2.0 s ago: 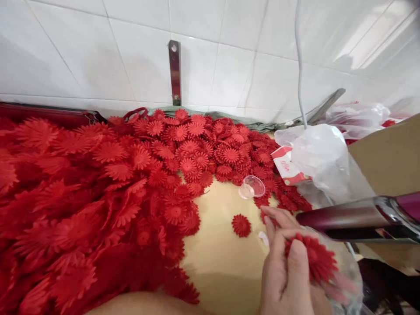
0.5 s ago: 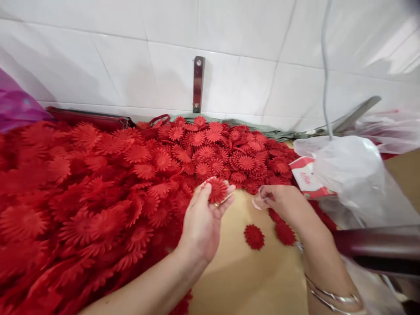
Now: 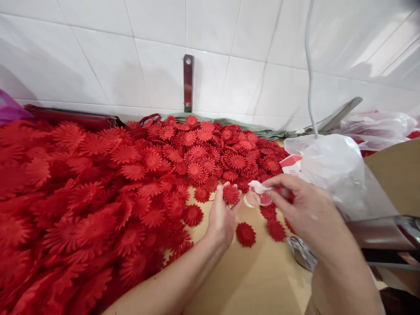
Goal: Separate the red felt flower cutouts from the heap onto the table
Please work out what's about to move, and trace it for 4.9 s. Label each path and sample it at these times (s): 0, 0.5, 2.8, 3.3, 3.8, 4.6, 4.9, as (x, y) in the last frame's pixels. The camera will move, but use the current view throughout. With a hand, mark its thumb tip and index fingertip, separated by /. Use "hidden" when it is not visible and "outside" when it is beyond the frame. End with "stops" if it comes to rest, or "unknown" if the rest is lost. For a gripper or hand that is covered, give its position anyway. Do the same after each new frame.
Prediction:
red felt flower: (230, 194) (231, 199) (236, 175) (276, 174) (234, 143) (195, 176) (201, 174)
small crumpled white tissue: (257, 186) (234, 202) (288, 226) (266, 239) stops
left hand: (221, 186)/(230, 182) (221, 189)/(238, 190) (220, 147)/(240, 157) (255, 144)/(277, 159) (212, 120)/(237, 120) (186, 158)/(204, 158) (189, 156)/(213, 155)
right hand: (265, 189)/(261, 190) (244, 202)/(236, 205) (293, 234)/(285, 227) unknown

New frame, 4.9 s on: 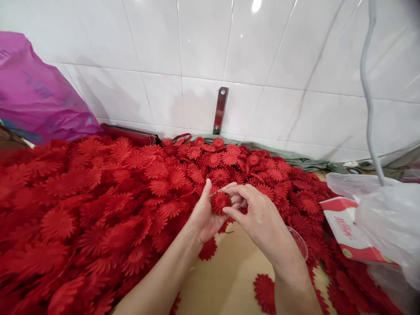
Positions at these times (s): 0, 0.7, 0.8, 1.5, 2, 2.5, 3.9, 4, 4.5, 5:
red felt flower: (220, 202) (235, 195) (232, 194) (240, 204) (241, 200) (245, 199) (241, 191) (242, 191) (246, 199) (244, 196)
left hand: (211, 180)/(236, 183) (233, 187)/(241, 183) (242, 195)/(244, 186) (240, 204)/(236, 199) (237, 201)/(230, 188) (243, 203)/(238, 191) (240, 197)/(244, 182) (240, 197)/(243, 183) (240, 196)/(239, 191) (242, 195)/(240, 192)
right hand: (229, 207)/(224, 196) (234, 200)/(230, 198) (237, 199)/(234, 200) (244, 209)/(237, 198) (240, 204)/(231, 192) (243, 203)/(236, 195) (244, 194)/(242, 198) (245, 194)/(245, 204) (251, 203)/(250, 186) (246, 199)/(242, 195)

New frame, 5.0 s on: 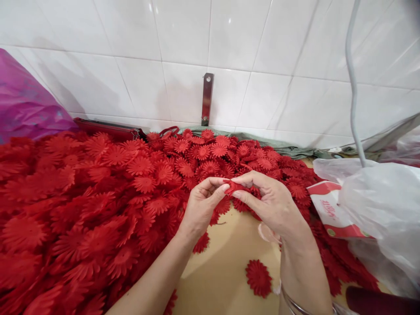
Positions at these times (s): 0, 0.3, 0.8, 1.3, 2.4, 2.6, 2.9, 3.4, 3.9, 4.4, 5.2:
red felt flower: (232, 186) (233, 185) (232, 190) (250, 213) (249, 218) (236, 216) (237, 228) (238, 222) (239, 219) (234, 215) (228, 211)
small crumpled white tissue: (277, 288) (277, 288) (277, 288) (277, 288) (285, 288) (290, 276) (239, 221) (245, 229) (235, 230) (231, 226) (245, 242)
left hand: (230, 186)/(229, 183) (231, 189)/(233, 173) (231, 185)/(228, 182) (253, 208)/(253, 207) (248, 216)/(252, 216) (234, 206)/(243, 210) (239, 216)/(249, 217) (238, 216)/(247, 218) (236, 213)/(248, 215) (242, 221)/(246, 209) (231, 204)/(244, 205)
right hand: (234, 190)/(230, 186) (240, 180)/(238, 198) (267, 186)/(265, 180) (283, 229)/(281, 210) (288, 287)/(283, 277) (282, 270)/(280, 262) (245, 223)/(237, 216) (251, 237)/(242, 224) (246, 244)/(236, 229) (240, 235)/(234, 227) (251, 249)/(245, 239)

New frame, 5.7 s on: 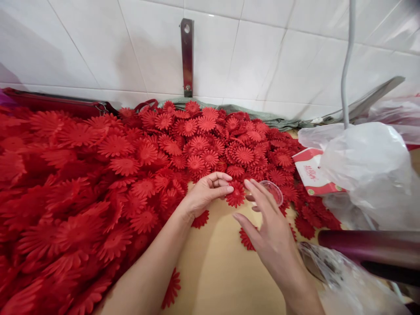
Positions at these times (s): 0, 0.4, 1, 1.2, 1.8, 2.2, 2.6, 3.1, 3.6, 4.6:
red felt flower: (234, 193) (238, 185) (238, 185) (236, 187) (236, 186) (233, 188) (231, 185) (231, 185) (232, 186) (230, 189)
small crumpled white tissue: (252, 219) (261, 226) (274, 237) stops
left hand: (235, 188)/(231, 180) (233, 185)/(232, 176) (232, 190)/(233, 180) (231, 189)/(231, 183) (232, 193)/(232, 183) (233, 195)/(232, 187) (232, 189)/(225, 186) (232, 197)/(229, 180) (226, 185)/(227, 180) (229, 187)/(229, 180)
right hand: (240, 211)/(246, 186) (236, 187)/(239, 178) (237, 192)/(245, 178) (237, 192)/(242, 183) (241, 191)/(241, 185) (240, 191)/(236, 187) (232, 192)/(235, 184) (234, 192)/(233, 191) (231, 192)/(237, 181) (227, 193)/(227, 191)

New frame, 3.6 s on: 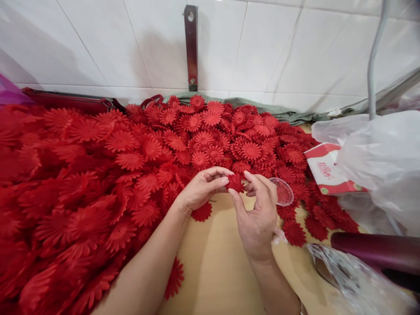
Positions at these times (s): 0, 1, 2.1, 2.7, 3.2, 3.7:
red felt flower: (236, 182) (233, 185) (237, 186) (209, 197) (247, 181) (237, 181)
left hand: (230, 180)/(231, 176) (233, 182)/(233, 176) (235, 184)/(231, 181) (205, 195)/(201, 192) (243, 177)/(249, 172) (244, 182)/(237, 175)
right hand: (234, 188)/(241, 177) (230, 189)/(231, 187) (241, 187)/(234, 188) (213, 198)/(205, 196) (252, 186)/(246, 179) (192, 192)/(196, 174)

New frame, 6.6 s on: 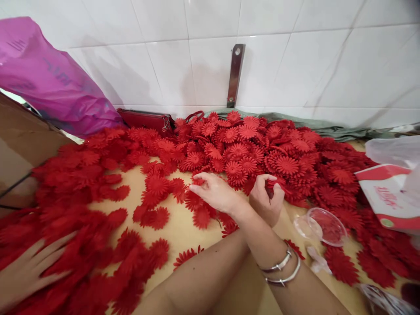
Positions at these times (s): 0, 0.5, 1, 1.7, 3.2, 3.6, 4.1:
red felt flower: hidden (246, 196) (171, 168) (281, 156) (278, 182) (281, 188) (273, 186)
right hand: (194, 184)/(194, 180) (174, 205)/(175, 201) (195, 173)/(187, 164) unknown

